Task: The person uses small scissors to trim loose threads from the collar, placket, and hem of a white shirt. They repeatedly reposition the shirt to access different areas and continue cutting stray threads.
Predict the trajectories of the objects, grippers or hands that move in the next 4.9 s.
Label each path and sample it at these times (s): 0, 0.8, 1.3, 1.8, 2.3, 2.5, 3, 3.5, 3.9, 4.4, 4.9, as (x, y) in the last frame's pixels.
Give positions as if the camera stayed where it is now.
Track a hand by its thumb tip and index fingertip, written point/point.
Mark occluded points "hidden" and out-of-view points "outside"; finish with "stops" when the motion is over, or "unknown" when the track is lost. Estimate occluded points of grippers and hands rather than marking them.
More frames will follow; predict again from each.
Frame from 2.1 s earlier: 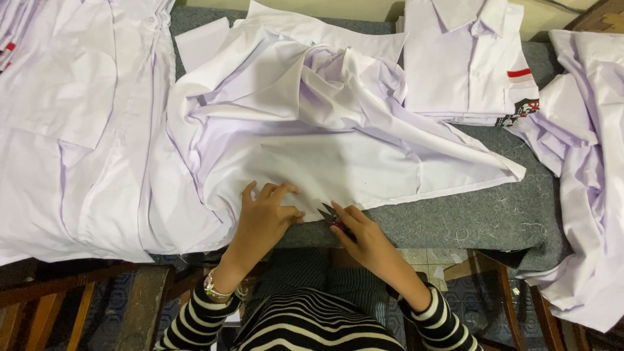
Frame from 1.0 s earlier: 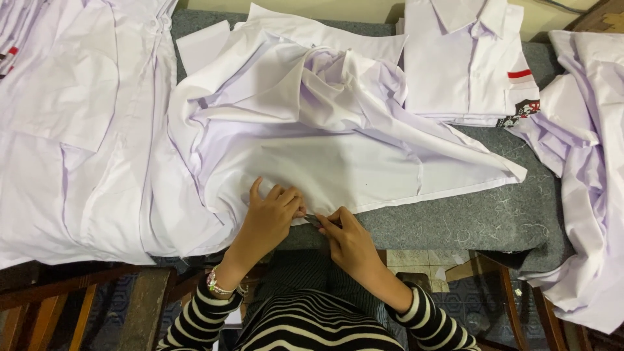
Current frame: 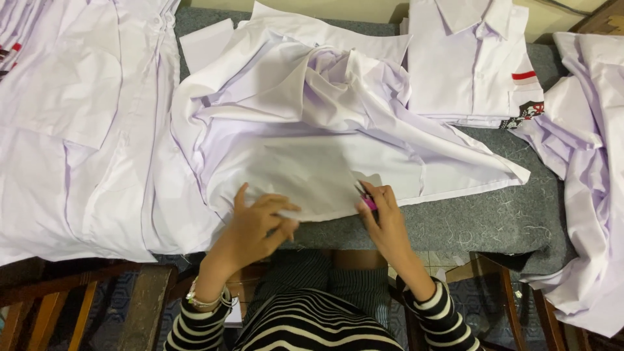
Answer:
small pink and black thread scissors: (368, 200) (445, 187) (510, 175) (452, 196) (314, 215) (319, 216) (337, 203) (351, 199) (348, 205) (333, 217) (333, 222)
crumpled white shirt: (322, 134) (324, 139) (338, 129) (336, 125) (328, 131) stops
left hand: (298, 227)/(290, 241) (198, 200)/(196, 195) (280, 205)/(246, 179) (236, 189)/(244, 175) (171, 233)/(169, 228) (166, 244)/(177, 240) (197, 233)/(214, 224) (317, 213)/(315, 203) (314, 205)/(314, 202) stops
right hand: (360, 204)/(361, 184) (432, 187)/(440, 180) (498, 166)/(500, 162) (445, 201)/(442, 182) (311, 217)/(303, 208) (316, 214)/(308, 210) (314, 209)/(330, 212) (325, 202)/(344, 205) (340, 212)/(346, 203) (325, 226)/(332, 217) (323, 229)/(331, 225)

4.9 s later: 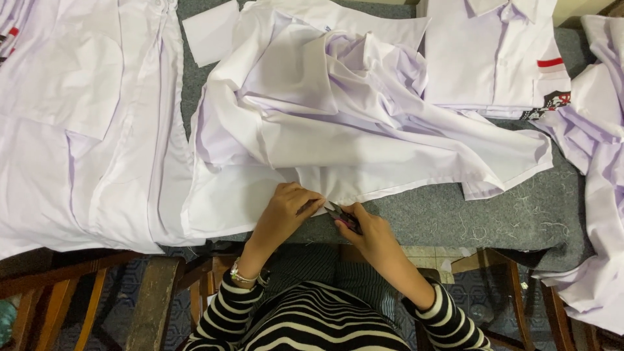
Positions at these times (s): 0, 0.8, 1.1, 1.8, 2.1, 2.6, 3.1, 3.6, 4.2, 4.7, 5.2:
small pink and black thread scissors: (344, 217) (346, 216) (356, 203) (339, 204) (338, 202) (337, 204) (327, 215) (306, 221) (318, 213) (325, 220) (344, 194)
left hand: (325, 203)/(324, 201) (323, 207)/(320, 206) (318, 223)/(311, 230) (287, 221)/(289, 212) (289, 224)/(291, 219) (291, 213)/(286, 213) (288, 215)/(283, 216) (276, 236)/(276, 234) (293, 213)/(287, 195) (315, 191)/(313, 198) (323, 193)/(323, 183)
right hand: (334, 225)/(342, 220) (338, 222)/(342, 218) (345, 210)/(352, 197) (334, 212)/(335, 194) (335, 212)/(335, 194) (335, 213)/(334, 195) (326, 224)/(324, 205) (302, 223)/(296, 211) (312, 216)/(308, 204) (322, 210)/(316, 206) (329, 205)/(336, 178)

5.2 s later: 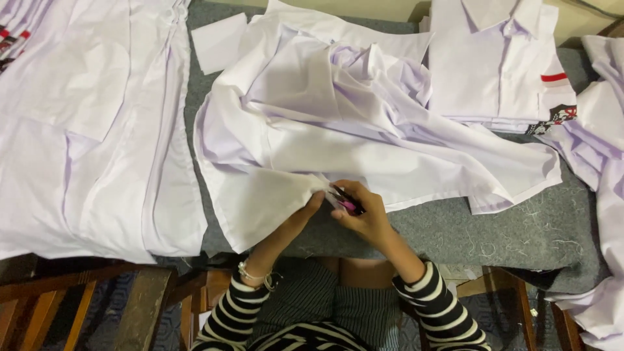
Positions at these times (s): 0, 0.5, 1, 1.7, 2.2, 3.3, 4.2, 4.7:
small pink and black thread scissors: (344, 200) (356, 202) (358, 198) (364, 192) (385, 173) (378, 172) (369, 177) (368, 178)
crumpled white shirt: (346, 125) (346, 120) (345, 119) (354, 117) (359, 110) (351, 102) stops
left hand: (322, 194)/(322, 186) (325, 215)/(324, 201) (339, 234)/(338, 224) (342, 184)/(338, 176) (372, 171)/(365, 164) (352, 169)/(353, 161) stops
right hand: (327, 211)/(336, 183) (331, 197)/(336, 192) (339, 192)/(343, 188) (345, 182)/(347, 181) (369, 168)/(368, 169) (377, 171)/(369, 164) (365, 177)/(377, 175) (367, 175)/(380, 177)

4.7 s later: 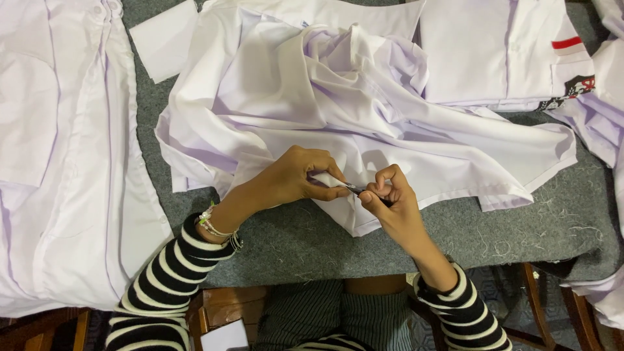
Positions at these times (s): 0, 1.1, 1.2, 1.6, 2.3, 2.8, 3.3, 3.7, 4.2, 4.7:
small pink and black thread scissors: (365, 193) (364, 194) (364, 193) (363, 194) (364, 193) (363, 195) (363, 196) (363, 196) (376, 194) (382, 195)
left hand: (344, 195)/(342, 184) (345, 198)/(342, 188) (344, 197)/(341, 187) (345, 197)/(342, 188) (344, 195)/(343, 187) (343, 198)/(342, 187) (345, 198)/(344, 188) (344, 199)/(344, 188) (346, 201)/(345, 190) (351, 207)/(344, 178)
right hand: (363, 190)/(378, 190) (363, 191)/(377, 190) (365, 190)/(377, 190) (364, 190)/(376, 192) (362, 192)/(376, 191) (363, 192)/(377, 192) (362, 195)/(376, 194) (362, 195)/(376, 194) (360, 196)/(351, 181) (353, 199)/(355, 193)

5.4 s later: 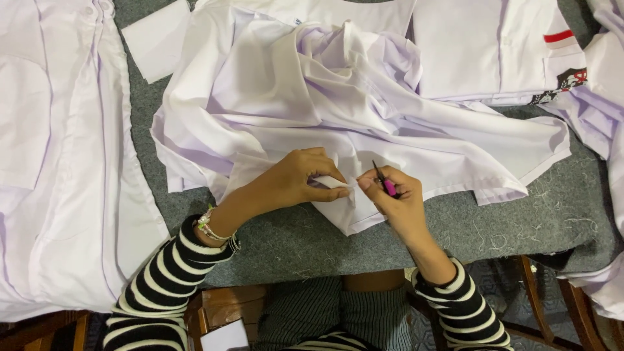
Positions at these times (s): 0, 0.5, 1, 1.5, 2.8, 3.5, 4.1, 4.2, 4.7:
small pink and black thread scissors: (385, 182) (385, 215) (380, 195) stops
left hand: (345, 196)/(344, 188) (343, 183)/(342, 175) (347, 190)/(342, 188) (349, 190)/(341, 190) (349, 193)/(339, 191) (349, 193)/(341, 191) (351, 195)/(342, 193) (350, 193)/(342, 192) (350, 195)/(345, 187)
right hand: (361, 182)/(362, 181) (348, 226)/(351, 212) (367, 205)/(372, 185) (367, 202)/(370, 191) (363, 199)/(369, 190) (361, 198)/(366, 191) (361, 197)/(365, 190) (367, 198)/(371, 191) (357, 203)/(358, 183)

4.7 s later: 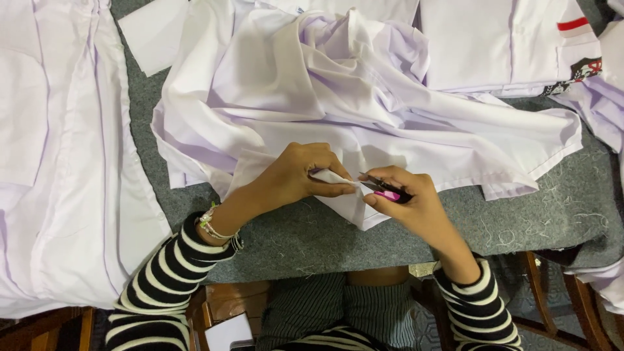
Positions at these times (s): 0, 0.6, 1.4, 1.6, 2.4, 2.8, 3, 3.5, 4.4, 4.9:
small pink and black thread scissors: (386, 190) (405, 204) (390, 198) (385, 197) (395, 197) (405, 213) (407, 195) (414, 193) (411, 188) (401, 198)
left hand: (354, 192)/(349, 183) (352, 192)/(351, 185) (353, 196)/(356, 175) (353, 197)/(346, 168) (348, 191)/(348, 173) (348, 193)/(346, 175) (346, 196)/(346, 179) (352, 197)/(350, 173) (350, 189)/(352, 182) (351, 196)/(350, 186)
right hand: (361, 200)/(362, 178) (375, 203)/(376, 205) (362, 198)/(365, 186) (362, 193)/(360, 184) (361, 197)/(368, 201) (376, 214)/(377, 224) (361, 216)/(390, 209) (364, 198)/(398, 204) (357, 188)/(399, 193) (355, 195)/(392, 203)

